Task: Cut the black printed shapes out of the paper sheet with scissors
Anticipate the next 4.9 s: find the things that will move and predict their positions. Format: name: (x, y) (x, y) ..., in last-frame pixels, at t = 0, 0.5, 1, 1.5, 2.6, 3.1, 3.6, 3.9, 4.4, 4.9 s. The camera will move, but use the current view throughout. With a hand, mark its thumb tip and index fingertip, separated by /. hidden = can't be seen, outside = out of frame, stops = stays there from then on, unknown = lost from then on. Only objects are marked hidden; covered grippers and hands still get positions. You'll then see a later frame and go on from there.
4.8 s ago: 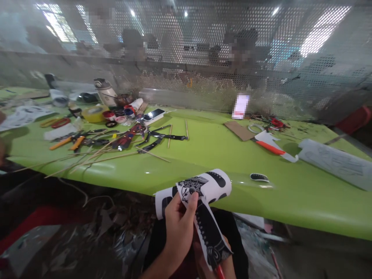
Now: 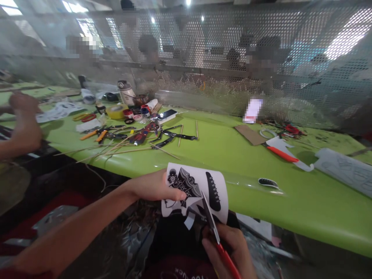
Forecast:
red-handled scissors: (220, 245) (219, 243) (218, 240) (217, 238) (221, 233) (222, 232) (223, 231) (222, 229) (225, 230) (225, 230)
white paper sheet with black printed shapes: (196, 192) (199, 193) (200, 192) (203, 193) (211, 191) (213, 191) stops
left hand: (186, 199)/(197, 189) (191, 204)/(201, 199) (191, 202)/(200, 199) (190, 205)/(199, 202) (200, 185)/(197, 189) (205, 181)/(200, 189) (205, 183)/(197, 190) (204, 182)/(196, 190) (211, 194)/(207, 192) (207, 194)/(205, 193)
right hand: (205, 236)/(203, 241) (205, 233)/(204, 236) (203, 229)/(202, 233) (202, 229)/(202, 230) (208, 227)/(208, 226) unknown

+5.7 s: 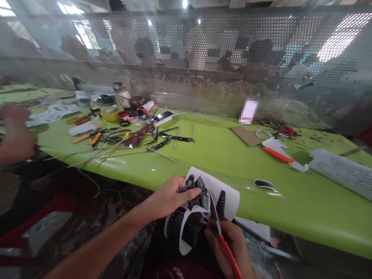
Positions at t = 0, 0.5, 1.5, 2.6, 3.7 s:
white paper sheet with black printed shapes: (210, 197) (209, 199) (212, 200) (213, 203) (220, 202)
left hand: (201, 189)/(190, 199) (201, 196)/(190, 204) (203, 199)/(191, 206) (204, 186)/(197, 194) (209, 184)/(199, 192)
right hand: (207, 227)/(206, 233) (204, 226)/(206, 233) (203, 226)/(204, 217) (214, 221)/(212, 210) (204, 222)/(205, 218)

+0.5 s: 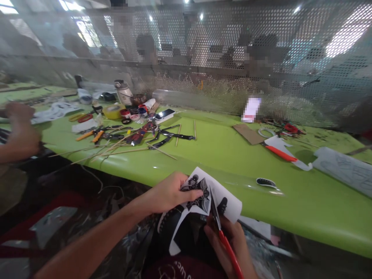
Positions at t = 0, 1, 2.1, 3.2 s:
white paper sheet with black printed shapes: (210, 197) (213, 198) (215, 201) (221, 200)
left hand: (203, 193)/(192, 202) (205, 197)/(193, 203) (206, 183)/(199, 191) (210, 182)/(200, 189)
right hand: (205, 223)/(207, 230) (205, 223)/(206, 214) (215, 219)/(214, 207) (205, 220)/(207, 216)

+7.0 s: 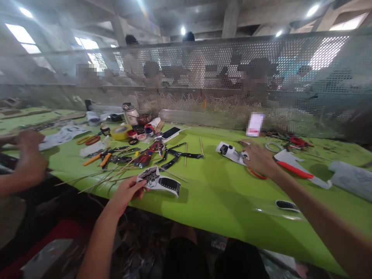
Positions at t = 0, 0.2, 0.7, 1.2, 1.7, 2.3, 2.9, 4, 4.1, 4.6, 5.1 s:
long paper cutout with ornate black design: (159, 182) (167, 182) (172, 184) (170, 185) (171, 189) (160, 200) (151, 179) (204, 174) stops
clear plastic film strip: (247, 203) (247, 203) (247, 203) (247, 203) (247, 203) (250, 208) (287, 211) (325, 229) (320, 222) (305, 211) (273, 215)
small black oval paper cutout: (287, 206) (287, 206) (287, 206) (287, 206) (287, 206) (287, 206) (284, 190) (279, 184) stops
left hand: (149, 180)/(147, 186) (160, 182)/(157, 184) (161, 182)/(156, 189) (158, 183)/(155, 187) (158, 185)/(156, 192) (155, 187)/(156, 187) (141, 178)/(139, 180) (208, 183)/(206, 178) (218, 190)/(218, 188) (235, 204)/(240, 203) (241, 215)/(244, 216)
right hand: (237, 157)/(236, 153) (197, 176)/(195, 166) (187, 180)/(182, 176) (178, 178)/(180, 175) (179, 183)/(178, 184) (180, 182)/(176, 181) (202, 175)/(207, 178) (235, 187)/(233, 190) (235, 188)/(235, 192) (252, 200)/(255, 205) (261, 212)/(254, 204)

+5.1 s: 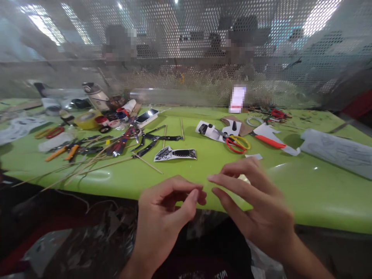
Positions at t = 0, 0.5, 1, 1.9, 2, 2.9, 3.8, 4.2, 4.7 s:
clear plastic film strip: (244, 184) (234, 195) (231, 195) (219, 194) (218, 195) (218, 194) (219, 195) (218, 206) (218, 198)
left hand: (200, 191)/(202, 192) (199, 198)/(208, 198) (196, 193)/(207, 192) (195, 200)/(207, 194) (196, 200)/(207, 194) (196, 203)/(211, 195) (197, 206)/(211, 198) (198, 200)/(207, 192) (200, 199)/(203, 197)
right hand: (220, 186)/(209, 180) (217, 192)/(199, 193) (213, 188)/(202, 190) (206, 195)/(205, 197) (206, 195)/(205, 200) (205, 195)/(211, 202) (206, 198)/(213, 207) (206, 198)/(213, 209) (205, 201)/(206, 207)

